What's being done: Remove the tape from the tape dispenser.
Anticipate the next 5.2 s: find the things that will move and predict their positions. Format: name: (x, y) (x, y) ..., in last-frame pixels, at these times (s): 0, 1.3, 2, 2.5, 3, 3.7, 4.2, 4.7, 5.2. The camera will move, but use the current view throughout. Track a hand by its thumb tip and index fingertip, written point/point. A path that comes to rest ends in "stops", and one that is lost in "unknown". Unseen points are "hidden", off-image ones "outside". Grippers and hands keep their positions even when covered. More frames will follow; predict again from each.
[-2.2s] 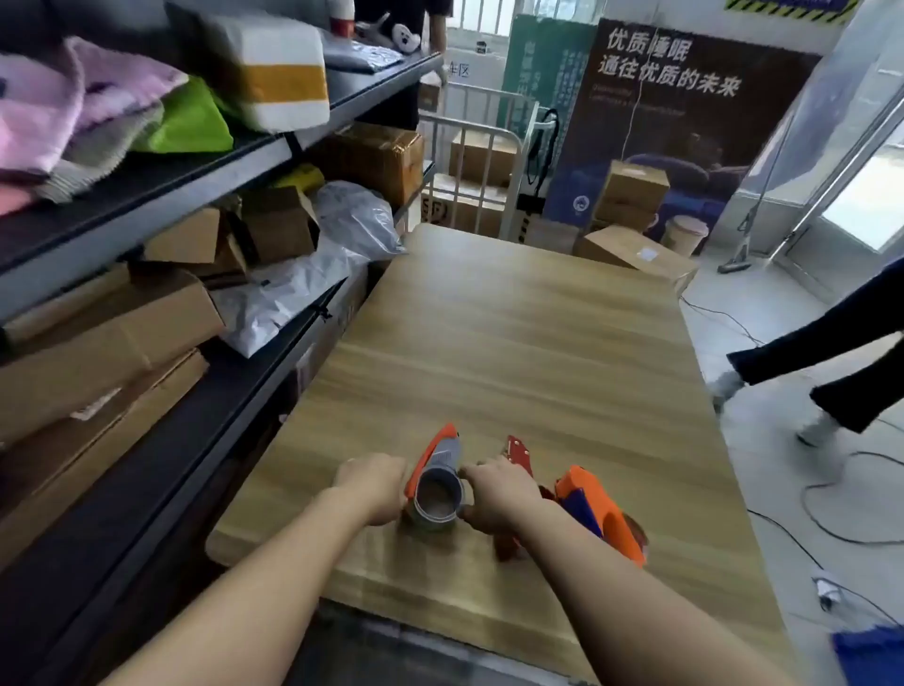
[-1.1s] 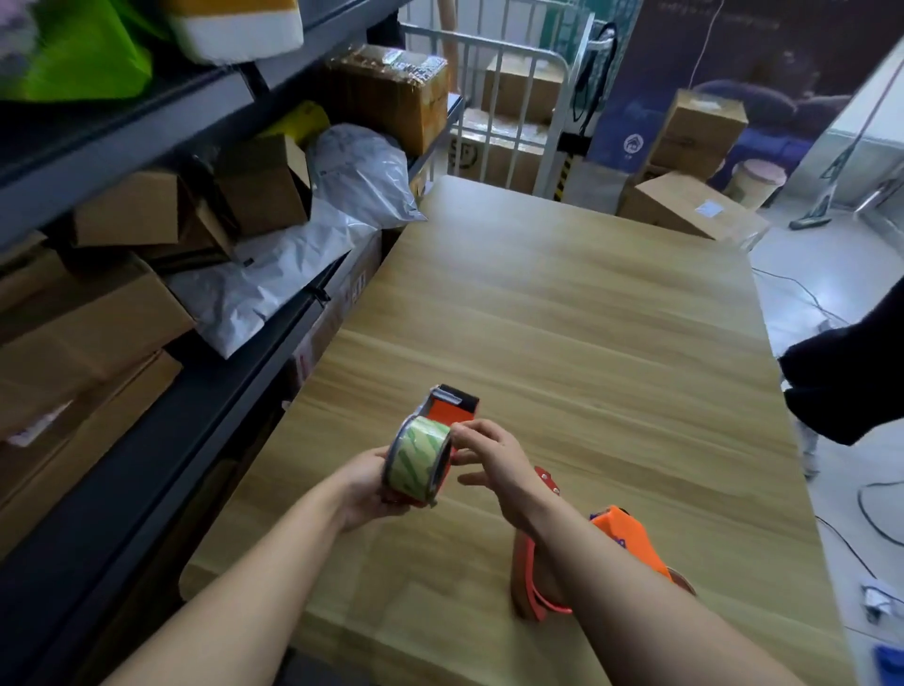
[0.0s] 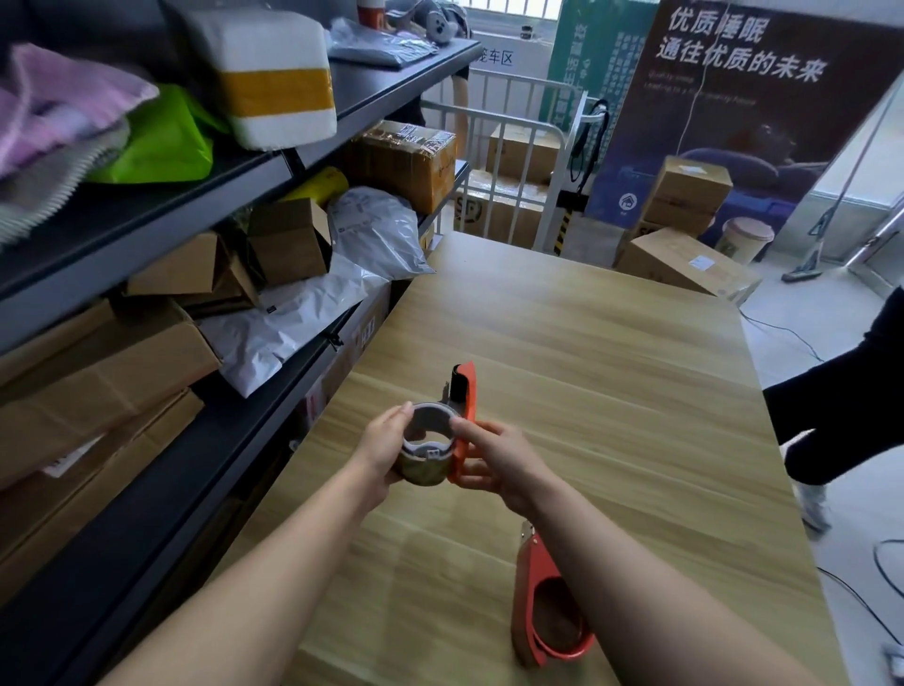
grey and orange tape dispenser: (458, 417) (463, 423) (453, 397) (465, 408) (471, 412) (489, 434) (461, 471) (443, 456) (445, 456)
thin yellow-green tape roll: (427, 444) (437, 448) (436, 426) (444, 424) (448, 425) (413, 435) (397, 428) (410, 403) (432, 389)
left hand: (409, 405)/(429, 411) (444, 432)/(452, 438) (437, 398)/(445, 411) (459, 394)/(444, 391) (467, 421)/(445, 389) (439, 440)/(408, 398) (419, 438)/(386, 391) (422, 427)/(407, 382) (436, 424)/(435, 377)
right hand: (448, 422)/(449, 433) (459, 393)/(446, 418) (452, 414)/(442, 413) (459, 400)/(458, 403) (479, 393)/(455, 409) (502, 436)/(494, 438) (470, 493)/(482, 506) (442, 513)/(449, 511) (427, 514)/(448, 515)

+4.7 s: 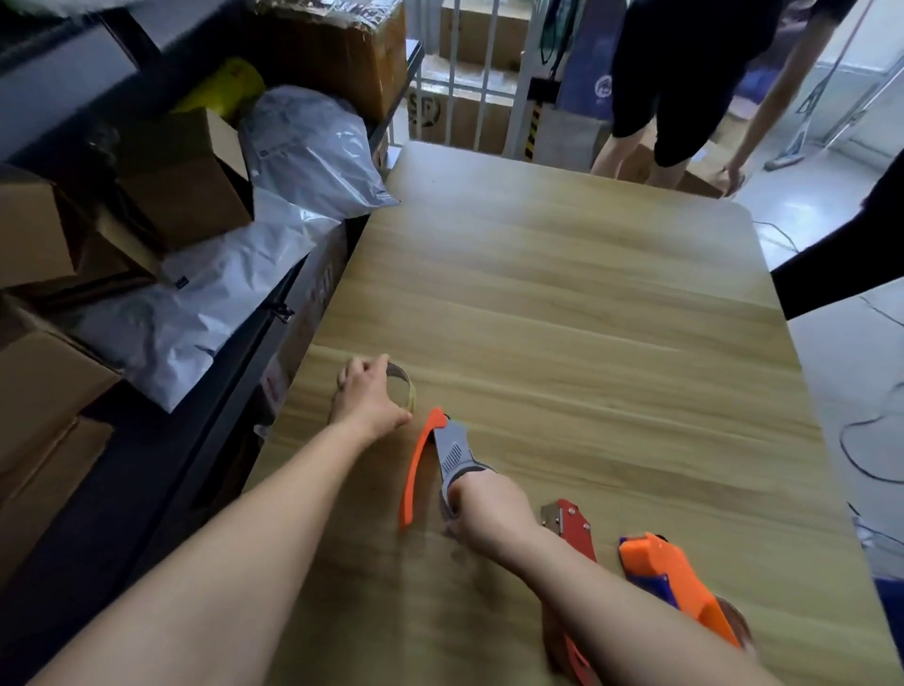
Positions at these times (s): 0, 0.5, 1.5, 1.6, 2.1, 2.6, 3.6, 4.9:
grey and orange tape dispenser: (446, 464) (445, 466) (459, 481) stops
red tape dispenser: (571, 545) (571, 545) (541, 534) (542, 534) (541, 523) (583, 541) (606, 464) (602, 496)
thin yellow-green tape roll: (393, 390) (416, 368) (424, 393) stops
white tape roll: hidden hidden hidden hidden (572, 638) (596, 600) (635, 549) (483, 443)
left hand: (411, 412)/(384, 356) (426, 400)/(417, 342) (523, 561)/(521, 511) (529, 587)/(529, 534) (559, 637)/(540, 585) (586, 605)/(591, 623) (615, 583)/(645, 610) (479, 470)/(477, 473)
right hand: (450, 519)/(457, 512) (431, 521)/(455, 513) (567, 622)/(589, 582) (565, 659)/(587, 622) (588, 622)/(592, 640) (634, 567)/(637, 591) (710, 508)/(593, 501) (611, 527)/(621, 530)

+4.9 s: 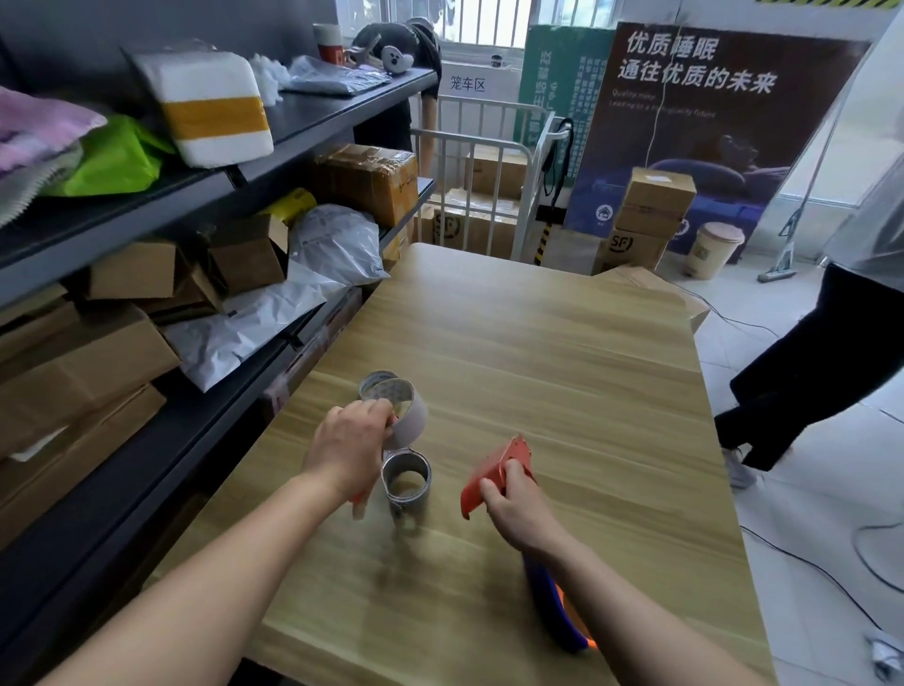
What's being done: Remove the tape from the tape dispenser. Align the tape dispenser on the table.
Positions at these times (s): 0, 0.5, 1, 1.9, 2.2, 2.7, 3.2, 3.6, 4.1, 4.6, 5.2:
red tape dispenser: (494, 474) (447, 408) (432, 406) (437, 420) (469, 442) (495, 476) stops
orange and blue tape dispenser: (561, 608) (561, 608) (561, 608) (561, 608) (547, 571) (548, 566) (546, 528) (528, 503) (539, 488) (553, 474) (558, 464)
white tape roll: (400, 413) (378, 380) (377, 373) (379, 382) stops
clear tape roll with green print: (604, 602) (604, 602) (604, 602) (604, 602) (600, 597) (594, 590) (537, 570) (517, 517) (526, 502) (526, 495) (525, 482)
left hand: (387, 420)/(386, 423) (372, 384)/(372, 383) (363, 378)/(374, 378) (418, 407)/(420, 398) (494, 508)/(494, 491) (497, 611)/(503, 583) (558, 592)/(536, 567) (529, 536)/(521, 522) (522, 531)/(531, 521) (519, 527)/(529, 515) (514, 510)/(546, 493)
right hand: (481, 477)/(494, 487) (450, 481)/(462, 476) (447, 508)/(459, 502) (465, 484)/(485, 462) (530, 546)/(549, 525) (557, 627)/(575, 600) (568, 542)/(560, 555) (581, 496)/(560, 520) (564, 494)/(541, 511) (590, 501)/(543, 504) (573, 467)/(545, 479)

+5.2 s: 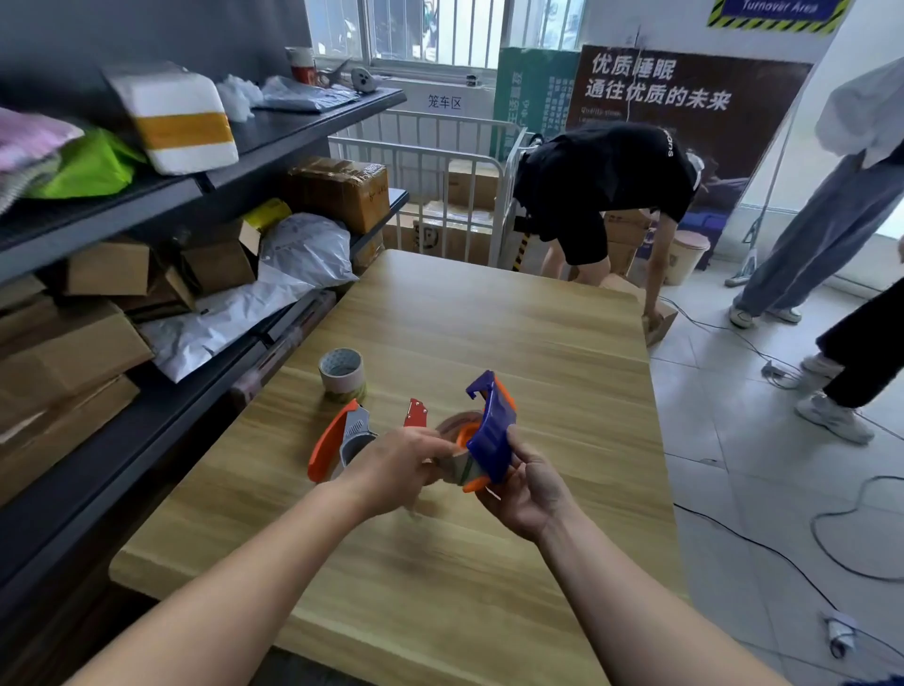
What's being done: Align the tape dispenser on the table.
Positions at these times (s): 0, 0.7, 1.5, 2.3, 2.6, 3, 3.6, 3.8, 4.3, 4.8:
orange and blue tape dispenser: (490, 431) (508, 455) (505, 451) (499, 496) (481, 504) (460, 489) (451, 503) stops
clear tape roll with green print: (460, 447) (484, 455) (483, 449) (425, 442) (398, 422) (364, 385) (331, 350) stops
left hand: (442, 466)/(470, 450) (461, 472)/(480, 470) (457, 468)/(479, 444) (420, 467)/(420, 461) (390, 447)/(389, 446) (359, 403)/(366, 396) (328, 362)/(337, 363) (331, 357)/(340, 359) (334, 367)/(340, 365) (327, 387)/(334, 366)
right hand: (497, 430)/(475, 441) (521, 427)/(495, 459) (513, 448)/(503, 450) (517, 504)/(518, 484) (497, 515)/(498, 498) (459, 523)/(469, 514) (397, 405)/(402, 410) (383, 396)/(390, 400) stops

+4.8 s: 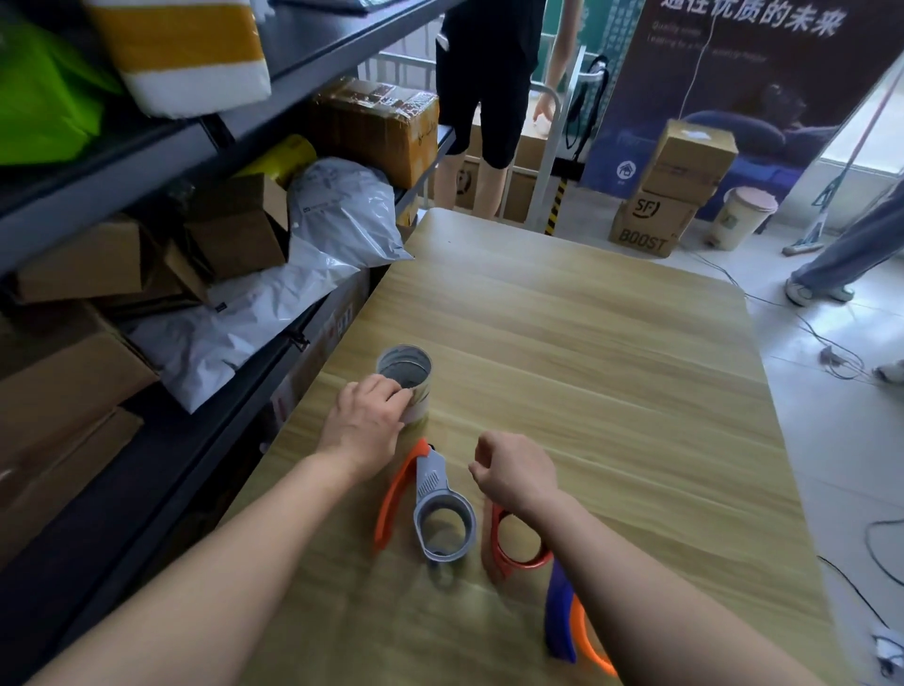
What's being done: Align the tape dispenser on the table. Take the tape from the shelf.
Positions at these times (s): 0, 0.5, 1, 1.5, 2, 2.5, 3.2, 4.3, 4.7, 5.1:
left hand: (395, 431)/(403, 401) (310, 606)/(294, 574) outside unknown
right hand: (472, 456)/(478, 456) (447, 593)/(439, 569) outside unknown

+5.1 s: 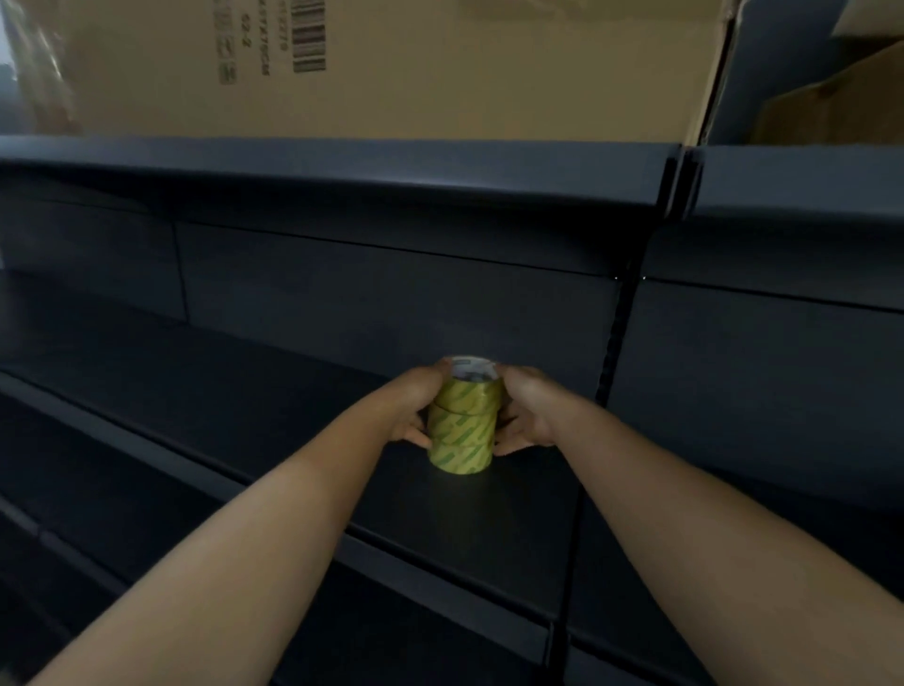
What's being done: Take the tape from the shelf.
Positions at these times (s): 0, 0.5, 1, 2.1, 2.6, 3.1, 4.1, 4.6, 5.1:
stack of yellow tape rolls: (465, 416) (461, 404) (504, 401) outside hidden hidden hidden hidden hidden
left hand: (454, 356)/(452, 382) (445, 387)/(453, 381) (489, 405)/(476, 355) outside unknown
right hand: (488, 369)/(475, 397) (484, 389)/(476, 389) (509, 390)/(506, 377) outside unknown

